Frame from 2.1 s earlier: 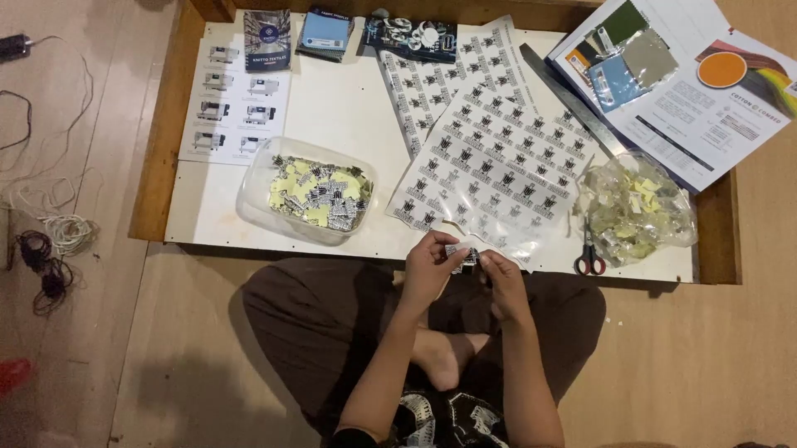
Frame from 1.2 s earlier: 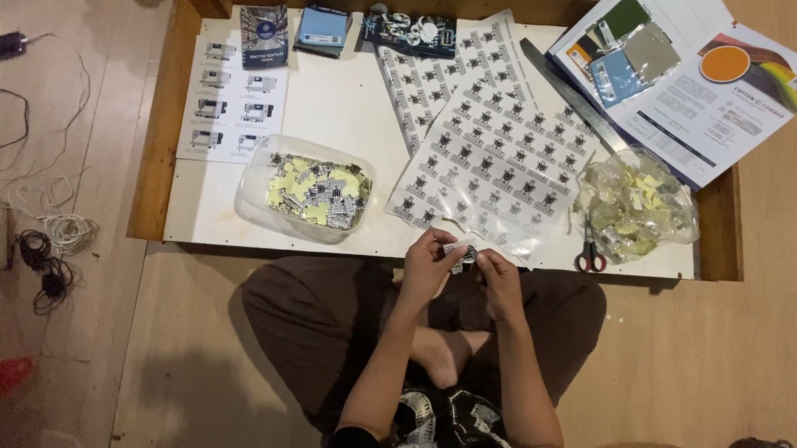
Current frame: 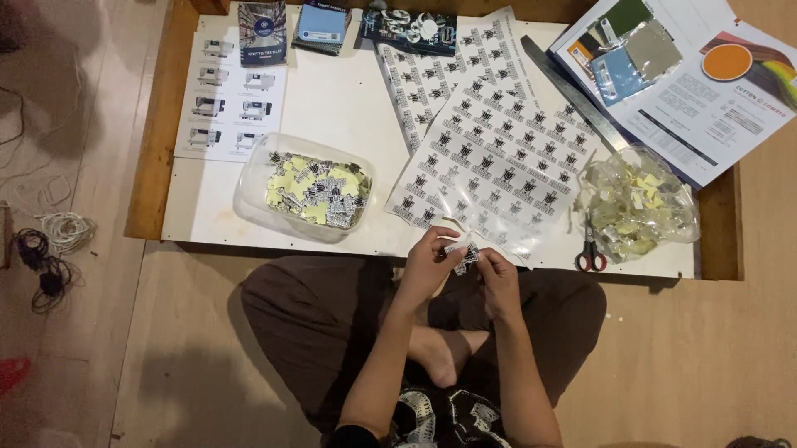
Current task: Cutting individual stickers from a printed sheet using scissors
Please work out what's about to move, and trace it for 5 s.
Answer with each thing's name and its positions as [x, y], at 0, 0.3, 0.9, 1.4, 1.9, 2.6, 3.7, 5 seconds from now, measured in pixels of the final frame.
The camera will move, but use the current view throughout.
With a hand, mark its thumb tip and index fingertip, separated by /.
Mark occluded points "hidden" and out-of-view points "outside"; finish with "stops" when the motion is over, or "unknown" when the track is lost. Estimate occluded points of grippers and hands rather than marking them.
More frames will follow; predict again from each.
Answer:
small black-and-white sticker: [463, 256] [460, 255] [458, 254] [449, 236] [460, 230] [447, 232] [460, 230] [459, 231]
small black thread snips: [477, 256] [474, 256] [472, 254] [465, 250] stops
left hand: [465, 251]/[458, 238] [463, 252]/[456, 236] [454, 242]/[449, 231] [457, 233]/[446, 230] [457, 236]/[451, 220] [454, 235]/[454, 218] [461, 236]/[463, 218] [460, 240]/[463, 219]

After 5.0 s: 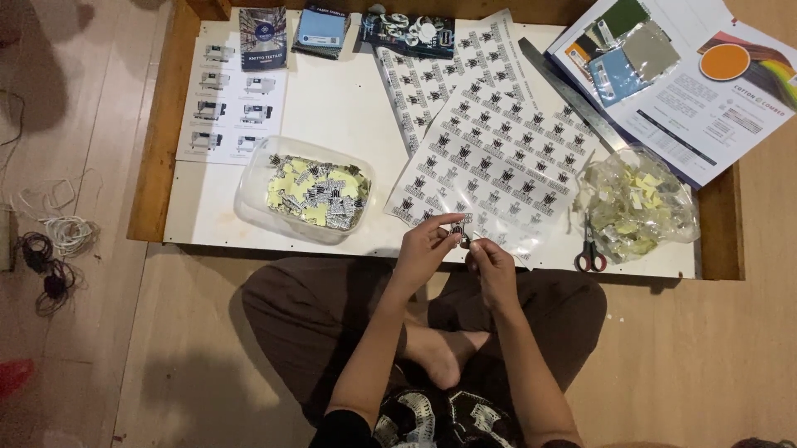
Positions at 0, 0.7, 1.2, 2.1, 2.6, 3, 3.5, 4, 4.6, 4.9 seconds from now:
small black-and-white sticker: [458, 228] [459, 232] [459, 232] [460, 234] [459, 233] [460, 234] [439, 233] [448, 248] [446, 246] [440, 246]
small black thread snips: [468, 241] [468, 242] [467, 242] [468, 244] [468, 244] [469, 244] [487, 246] [470, 236] [464, 237] [462, 242]
left hand: [459, 237]/[462, 216] [459, 240]/[459, 221] [461, 238]/[460, 218] [461, 245]/[458, 223] [460, 242]/[459, 222] [462, 242]/[460, 221] [450, 237]/[442, 223] [461, 256]/[462, 232] [450, 258]/[441, 236] [451, 257]/[447, 228]
right hand: [474, 242]/[464, 247] [474, 240]/[464, 250] [473, 239]/[463, 248] [471, 239]/[460, 251] [471, 240]/[460, 252] [472, 240]/[463, 252] [493, 245]/[480, 244] [455, 245]/[459, 231] [451, 250]/[458, 232] [449, 249]/[455, 233]

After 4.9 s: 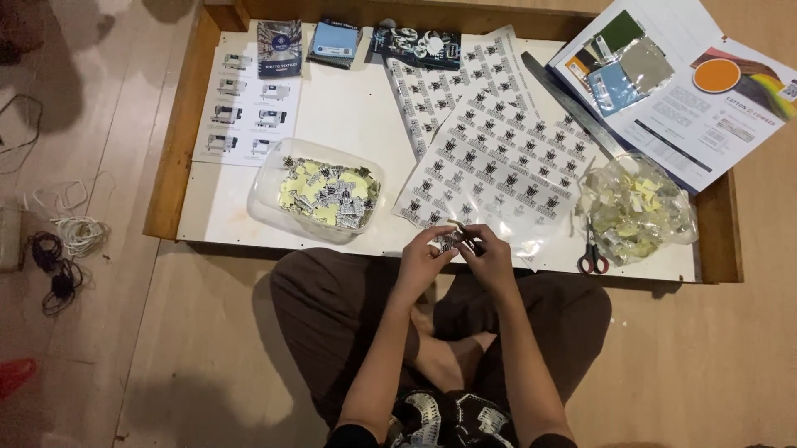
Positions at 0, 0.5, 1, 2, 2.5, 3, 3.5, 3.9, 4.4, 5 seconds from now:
small black-and-white sticker: [448, 241] [448, 241] [451, 240] [465, 256] [466, 252] [470, 248] [470, 249] [469, 250] [464, 254] [458, 261]
small black thread snips: [470, 239] [465, 245] [467, 251] [470, 266] hidden hidden hidden hidden hidden hidden
left hand: [460, 251]/[455, 224] [443, 232]/[440, 228] [444, 232]/[440, 233] [461, 247]/[458, 246] [457, 245]/[455, 243] [462, 241]/[462, 239] [463, 244]/[463, 241] [461, 244]/[461, 242] [461, 250]/[458, 242] [453, 249]/[455, 240]
right hand: [456, 246]/[462, 230] [470, 244]/[461, 243] [476, 252]/[461, 264] [468, 256]/[465, 271] [469, 251]/[468, 273] [472, 253]/[470, 268] [472, 254]/[465, 264] [472, 256]/[469, 268] [468, 256]/[465, 267] [468, 257]/[460, 264]

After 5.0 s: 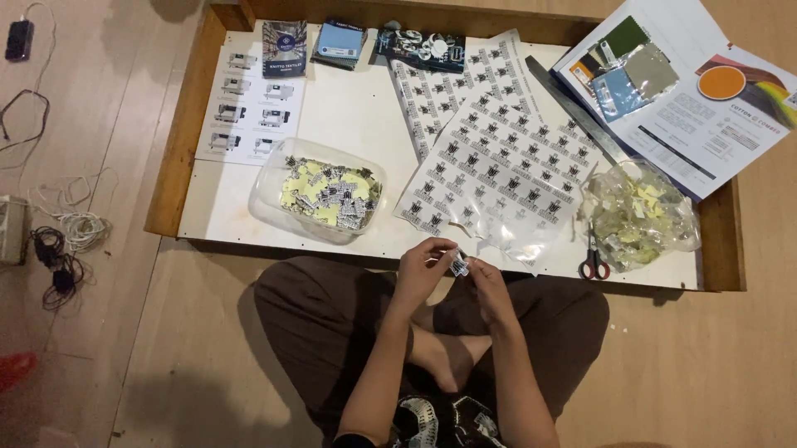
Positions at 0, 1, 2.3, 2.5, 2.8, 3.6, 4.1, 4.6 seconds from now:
left hand: [453, 254]/[456, 244] [462, 258]/[451, 249] [467, 257]/[459, 251] [470, 257]/[460, 255] [469, 259]/[460, 255] [464, 261]/[458, 254] [461, 261]/[456, 256] [467, 259]/[463, 255]

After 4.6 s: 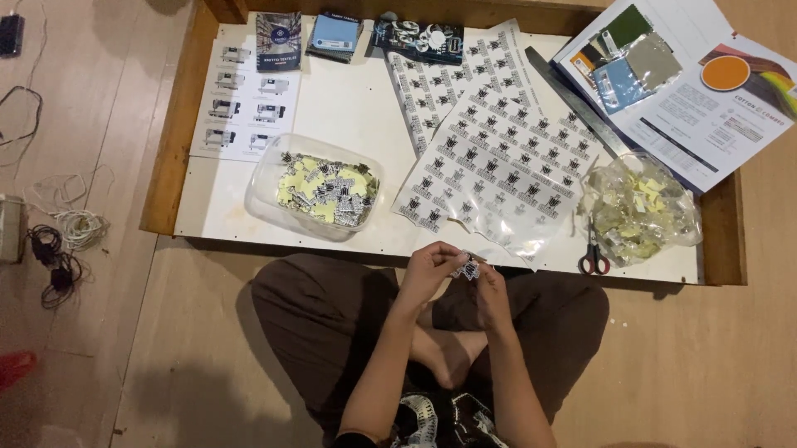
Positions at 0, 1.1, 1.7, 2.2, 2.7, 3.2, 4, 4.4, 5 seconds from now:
small black-and-white sticker: [468, 268] [473, 266] [460, 267] [461, 268] [468, 269] [460, 267] [446, 268] [445, 269] [455, 273]

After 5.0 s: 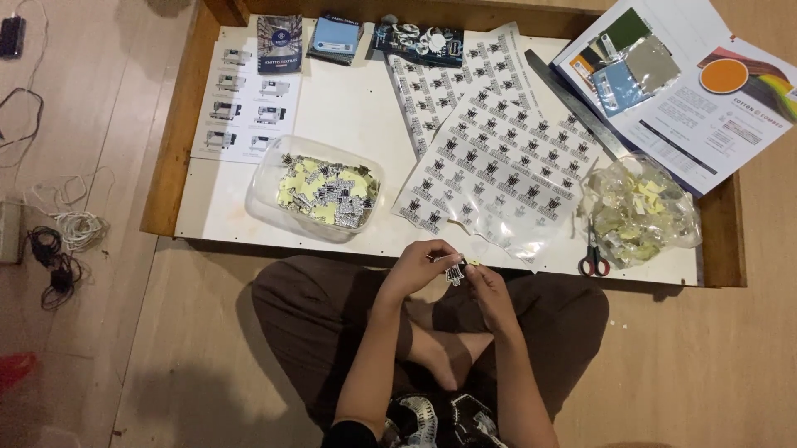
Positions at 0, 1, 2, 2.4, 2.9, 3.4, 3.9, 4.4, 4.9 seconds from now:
small black-and-white sticker: [455, 274] [454, 280] [459, 281] [459, 268] [418, 232] [357, 211] hidden hidden hidden
small black thread snips: [463, 265] [462, 268] [465, 264] [465, 253] [489, 239] [463, 249] [499, 244] [686, 205] [657, 224]
yellowish sticker trimmings: hidden hidden hidden hidden [464, 249] [448, 250] [481, 236] hidden hidden
left hand: [458, 259]/[459, 256] [460, 263]/[461, 266] [464, 265]/[461, 269] [465, 255]/[462, 258] [423, 229]/[425, 226] [364, 206]/[358, 202] [432, 216]/[396, 190] [429, 217]/[399, 193] [426, 218]/[403, 200]
right hand: [467, 264]/[471, 287] [468, 270]/[467, 289] [470, 267]/[460, 279] [470, 254]/[462, 269] [480, 236]/[480, 248] [458, 256]/[462, 248] [492, 244]/[493, 236] [683, 198]/[676, 205] [655, 211]/[653, 211]

